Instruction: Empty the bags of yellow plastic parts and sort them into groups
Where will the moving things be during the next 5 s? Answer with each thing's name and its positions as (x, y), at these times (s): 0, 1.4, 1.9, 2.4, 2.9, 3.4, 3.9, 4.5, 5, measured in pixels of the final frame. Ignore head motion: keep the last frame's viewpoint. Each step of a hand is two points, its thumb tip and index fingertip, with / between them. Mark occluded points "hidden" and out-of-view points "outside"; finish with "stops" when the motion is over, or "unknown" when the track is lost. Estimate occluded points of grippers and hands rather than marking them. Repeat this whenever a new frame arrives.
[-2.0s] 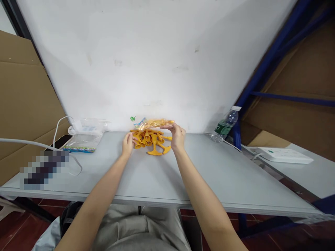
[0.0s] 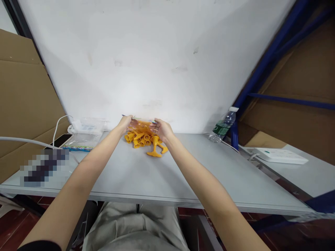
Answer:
clear plastic bag with colorful header: (141, 125) (145, 129) (148, 135) (146, 131) (146, 135) (143, 138) (144, 141) (146, 138) (147, 143)
left hand: (134, 116)/(137, 119) (136, 127)/(139, 129) (139, 138)/(138, 132) (132, 132)/(132, 136) (134, 134)/(133, 137) (130, 131)/(128, 136) (130, 131)/(129, 136) (135, 136)/(131, 125) (135, 135)/(132, 125)
right hand: (154, 118)/(154, 120) (157, 129)/(151, 130) (158, 130)/(155, 131) (153, 134)/(152, 134) (158, 131)/(158, 132) (157, 132)/(157, 137) (158, 132)/(159, 133) (159, 131)/(159, 129) (157, 131)/(155, 132)

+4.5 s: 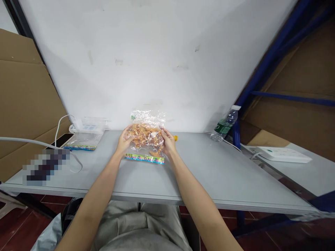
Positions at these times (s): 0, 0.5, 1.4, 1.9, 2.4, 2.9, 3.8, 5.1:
clear plastic bag with colorful header: (147, 137) (148, 142) (149, 138) (158, 132) (112, 109) (87, 134) (85, 137) (85, 137)
left hand: (136, 135)/(131, 124) (136, 134)/(133, 124) (135, 134)/(134, 127) (148, 149)/(162, 143) (111, 129)/(120, 118) (86, 145)/(96, 138) (103, 139)/(99, 132) (140, 143)/(143, 138)
right hand: (160, 130)/(160, 128) (158, 130)/(156, 131) (164, 128)/(161, 128) (174, 127)/(172, 127) (164, 129)/(163, 128) (162, 130)/(161, 131) (160, 131)/(160, 133) (155, 139)/(152, 137)

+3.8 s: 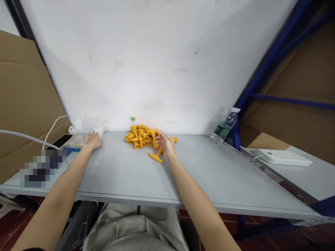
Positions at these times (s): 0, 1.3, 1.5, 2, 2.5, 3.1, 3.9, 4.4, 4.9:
yellow T-handle corkscrew: hidden hidden hidden hidden (137, 131) (138, 139) (140, 140) (138, 140) (123, 132)
left hand: (102, 140)/(99, 133) (140, 145)/(143, 139) (139, 144)/(142, 139) (139, 142)/(141, 134) (138, 137)/(141, 129) (137, 139)/(139, 134) (140, 141)/(141, 135) (138, 141)/(138, 135) (124, 135)/(126, 129)
right hand: (160, 133)/(159, 135) (155, 141)/(152, 139) (155, 141)/(156, 139) (157, 142)/(157, 138) (151, 139)/(148, 131) (154, 141)/(147, 135) (152, 141)/(148, 135) (154, 140)/(150, 137) (153, 139)/(152, 136)

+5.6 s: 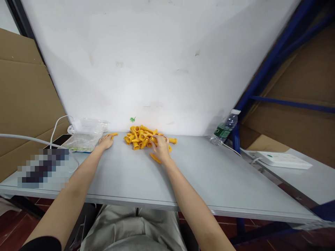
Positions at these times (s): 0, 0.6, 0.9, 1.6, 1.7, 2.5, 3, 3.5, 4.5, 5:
yellow plastic sleeve: (153, 139) (153, 139) (153, 140) (181, 136) (184, 136) (172, 135) stops
left hand: (112, 139)/(113, 136) (110, 140)/(112, 133) (109, 140)/(111, 133) (113, 136)/(113, 129) (116, 133)/(117, 126) (126, 140)/(129, 134) (128, 140)/(133, 134) (142, 142)/(143, 135) (137, 142)/(137, 137) (138, 142)/(138, 137)

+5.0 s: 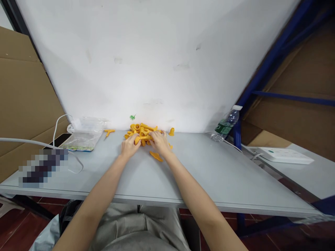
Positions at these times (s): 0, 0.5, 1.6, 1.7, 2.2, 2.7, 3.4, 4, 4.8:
yellow T-handle corkscrew: (138, 139) (138, 139) (126, 134) (126, 133) (120, 129) (115, 130) (116, 131) (111, 129) hidden
yellow plastic sleeve: (147, 138) (147, 137) (174, 130) (180, 131) (184, 139) (180, 134) (177, 132) stops
left hand: (138, 140)/(138, 135) (139, 140)/(138, 135) (130, 136)/(131, 133) (129, 137)/(131, 133) (124, 135)/(123, 128) (121, 139)/(119, 129) (120, 141)/(119, 132) (112, 138)/(116, 131) (121, 126)/(122, 119)
right hand: (151, 138)/(147, 136) (153, 138)/(147, 136) (171, 130)/(172, 126) (176, 132)/(179, 129) (181, 139)/(185, 139) (177, 141)/(177, 137) (174, 138)/(175, 135) (177, 140)/(175, 137) (163, 138)/(167, 141)

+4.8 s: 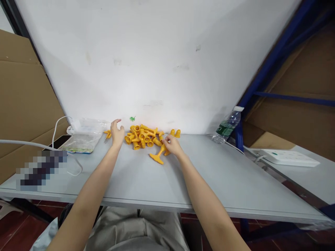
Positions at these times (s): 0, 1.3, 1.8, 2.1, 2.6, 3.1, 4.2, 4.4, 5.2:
yellow T-handle corkscrew: hidden (137, 141) (138, 142) (138, 143) (138, 142) (136, 141) (118, 135) (118, 134) (114, 130)
yellow plastic sleeve: hidden (147, 140) (146, 141) (147, 141) (149, 140) (155, 137) (186, 138) (186, 136) (184, 134)
left hand: (121, 127)/(121, 120) (137, 142)/(139, 135) (137, 144)/(140, 136) (138, 144)/(140, 137) (139, 143)/(140, 136) (137, 143)/(138, 135) (128, 135)/(121, 132) (123, 136)/(122, 134) unknown
right hand: (163, 139)/(167, 142) (152, 140)/(148, 140) (151, 141)/(148, 140) (150, 141)/(147, 138) (156, 139)/(150, 137) (153, 139)/(150, 135) (181, 143)/(182, 140) (181, 141)/(183, 137) (179, 139)/(181, 136)

